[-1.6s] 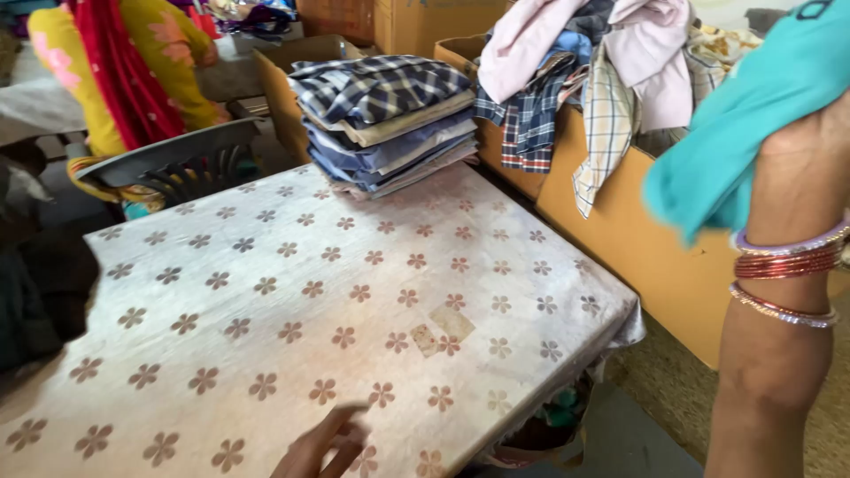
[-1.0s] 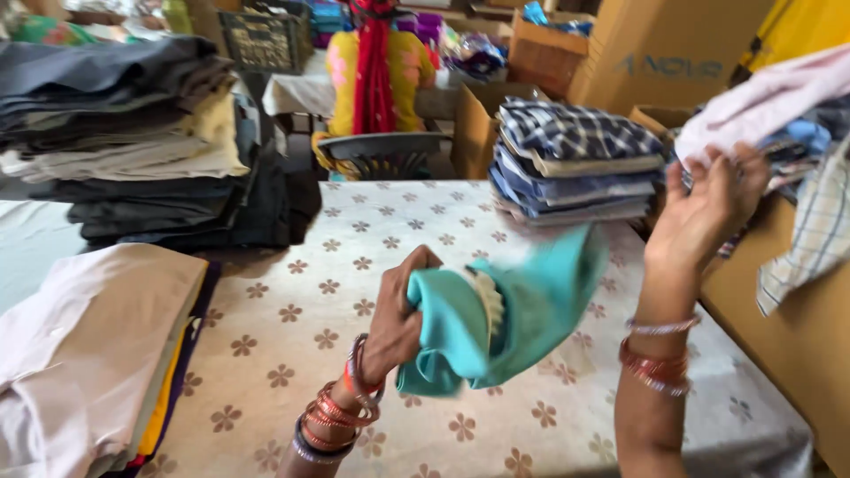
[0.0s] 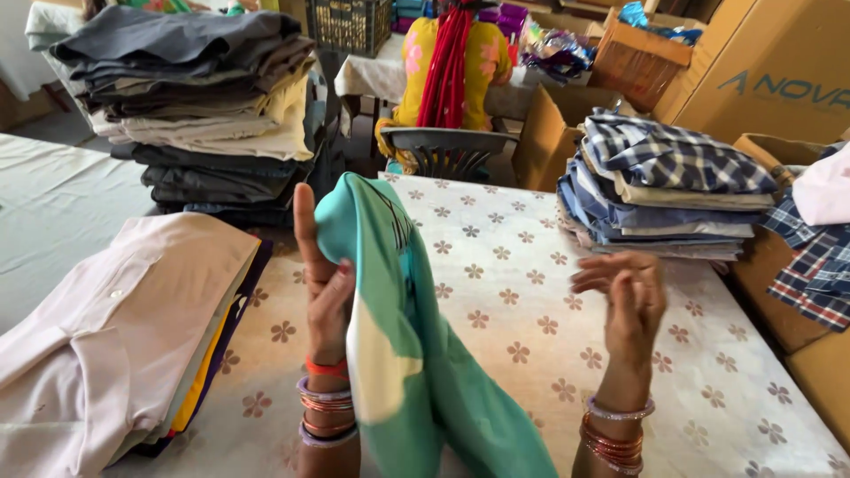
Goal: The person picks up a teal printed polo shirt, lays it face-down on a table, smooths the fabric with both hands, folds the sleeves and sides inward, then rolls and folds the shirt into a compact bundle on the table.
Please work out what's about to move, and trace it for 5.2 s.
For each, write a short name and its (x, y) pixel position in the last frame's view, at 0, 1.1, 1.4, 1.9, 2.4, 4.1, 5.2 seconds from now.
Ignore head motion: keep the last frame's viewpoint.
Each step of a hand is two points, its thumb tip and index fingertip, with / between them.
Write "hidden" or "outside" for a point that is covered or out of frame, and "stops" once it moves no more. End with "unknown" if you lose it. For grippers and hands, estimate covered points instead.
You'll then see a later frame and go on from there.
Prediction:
teal printed polo shirt: (405, 345) (412, 350) (469, 351) (524, 367) (534, 367) (721, 242) (478, 359)
left hand: (361, 264)/(313, 194) (379, 314)/(314, 200) (392, 287)/(374, 197) (442, 299)/(430, 265) (468, 345)/(473, 338) (456, 182)/(445, 184) (325, 459)/(331, 395)
right hand: (604, 270)/(594, 264) (491, 313)/(493, 286) (615, 267)/(611, 271) (678, 272)/(657, 258) (710, 273)/(685, 252) (778, 303)/(766, 287) (585, 402)/(578, 371)

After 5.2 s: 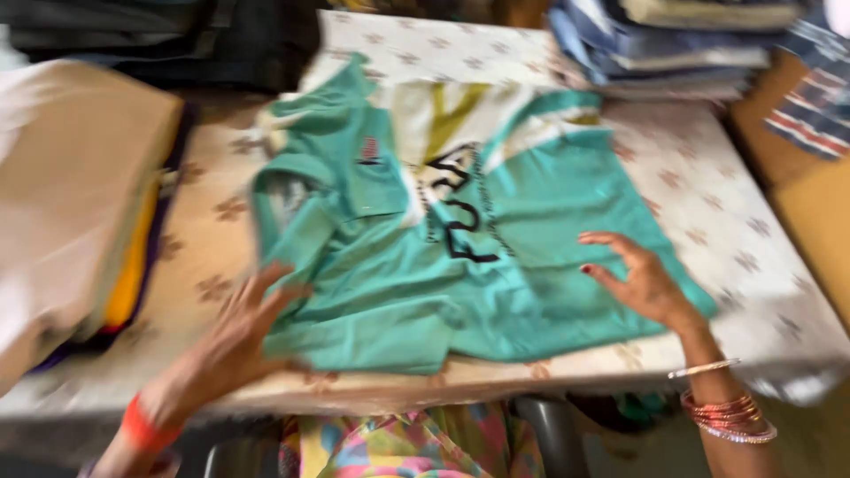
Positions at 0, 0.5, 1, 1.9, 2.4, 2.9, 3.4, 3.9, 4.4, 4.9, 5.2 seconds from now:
teal printed polo shirt: (465, 239) (446, 225) (445, 213) (457, 251) (450, 247) (455, 250) (446, 242) (442, 246) (429, 246) (446, 240) (436, 241)
left hand: (301, 355)/(299, 290) (233, 326)/(241, 323) (199, 301)/(208, 272) (183, 412)/(222, 381) (216, 310)/(213, 308) (263, 309)/(231, 308) (238, 311)/(221, 295) (162, 313)/(135, 287) (184, 319)/(162, 333) (182, 356)/(157, 364) (179, 325)/(149, 300)
right hand: (581, 276)/(576, 245) (697, 354)/(694, 317) (703, 348)/(710, 325) unknown

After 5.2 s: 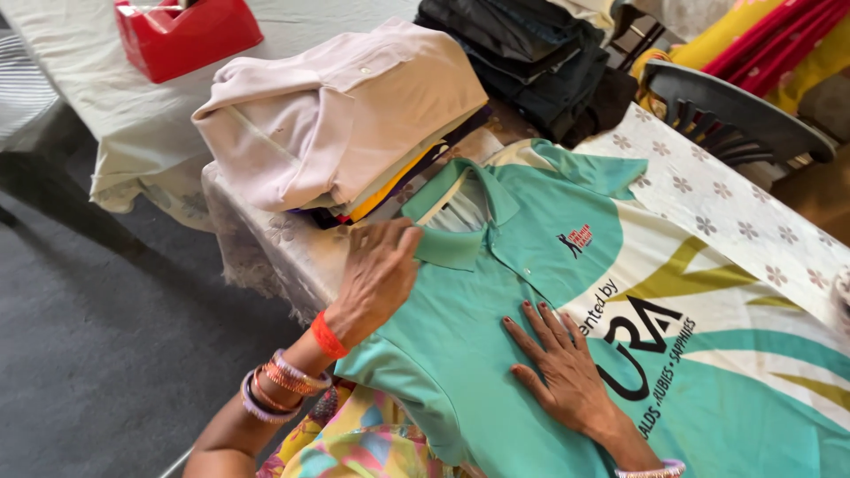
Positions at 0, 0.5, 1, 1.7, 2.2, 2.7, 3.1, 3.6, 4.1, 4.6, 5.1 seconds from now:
teal printed polo shirt: (624, 365) (616, 387) (616, 387) (616, 387) (616, 387) (616, 387) (616, 387) (622, 368) (633, 377) (624, 380) (620, 377)
left hand: (406, 257)/(409, 228) (462, 268)/(493, 237) (489, 372)/(529, 330) outside (566, 354)/(591, 328) (606, 290)/(614, 261) (597, 171)/(588, 156) (599, 157)/(598, 146) (601, 154)/(610, 139) (589, 153)/(588, 151) (589, 176)/(599, 154)
right hand: (513, 366)/(510, 317) (525, 365)/(539, 314) outside outside outside (821, 459)/outside (820, 401)/outside (809, 350)/(847, 342) (841, 356)/outside outside (848, 358)/outside

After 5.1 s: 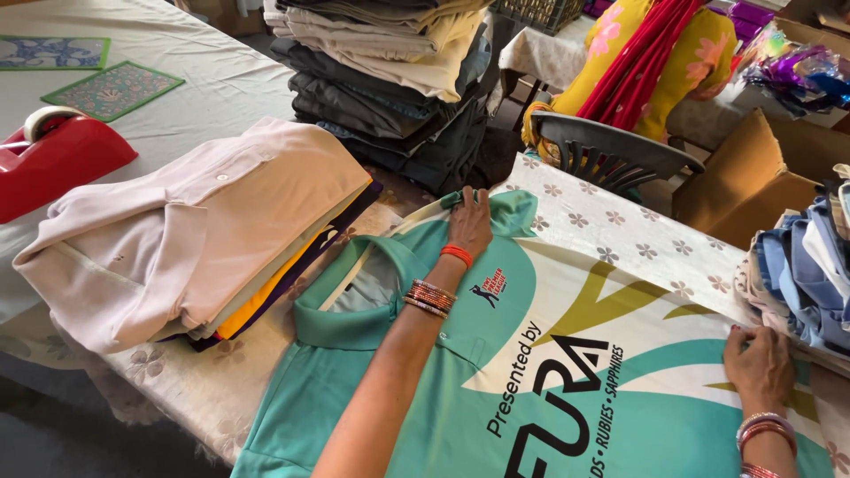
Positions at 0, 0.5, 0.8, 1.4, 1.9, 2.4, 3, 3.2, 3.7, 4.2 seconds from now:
teal printed polo shirt: (551, 412) (569, 424) stops
left hand: (479, 219)/(482, 198) (484, 245)/(455, 220) (455, 225)/(420, 190) (462, 224)/(428, 190) (470, 226)/(438, 191) (476, 250)/(460, 217) (437, 389)/(442, 333) (374, 373)/(383, 321) outside/(466, 440) (342, 443)/(329, 363)
right hand: (740, 329)/(753, 333) (731, 322)/(751, 331) (719, 330)/(747, 319) (645, 314)/(643, 315) (822, 446)/outside (762, 411)/(805, 386) outside outside outside outside

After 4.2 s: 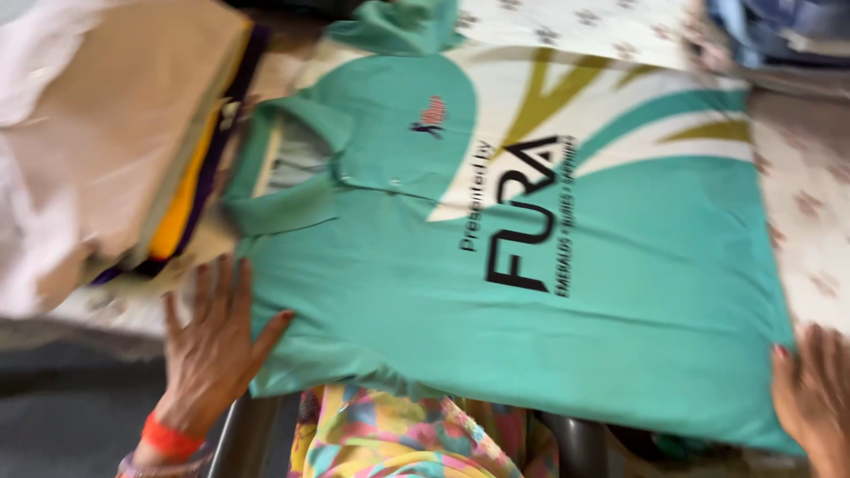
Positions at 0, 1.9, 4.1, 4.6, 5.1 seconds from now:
left hand: (297, 318)/(251, 256) (388, 261)/(373, 230) (434, 188)/(413, 144) (297, 114)/(259, 116) (317, 136)/(242, 125)
right hand: (773, 350)/(812, 325) (735, 295)/(767, 262) unknown

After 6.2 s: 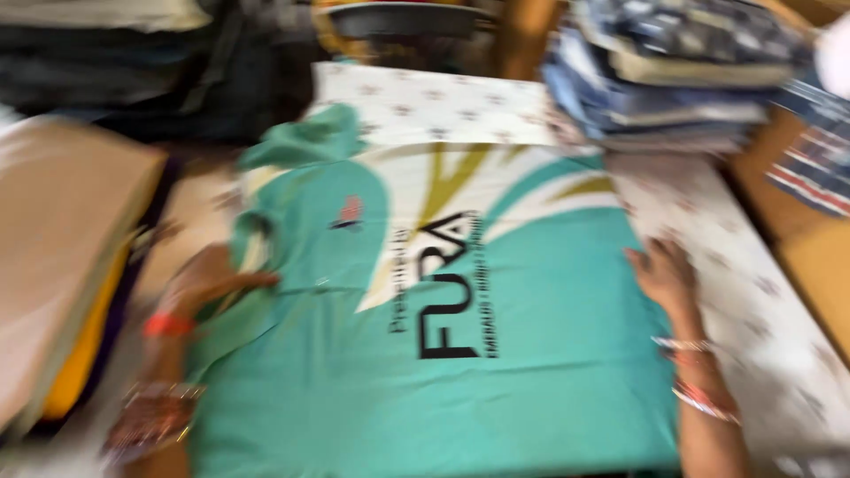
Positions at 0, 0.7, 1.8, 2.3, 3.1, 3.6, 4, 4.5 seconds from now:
teal printed polo shirt: (448, 292) (436, 294) (410, 305) (447, 364) (430, 164) (422, 173) (429, 178) (433, 176)
left hand: (280, 287)/(244, 277) (268, 304)/(234, 295) (180, 291)/(170, 272) (187, 248)/(195, 221) (270, 164)/(260, 149) (246, 217)/(239, 200) (264, 130)/(275, 119) (283, 117)/(278, 110)
right hand: (631, 251)/(655, 243) (616, 268)/(644, 256) unknown

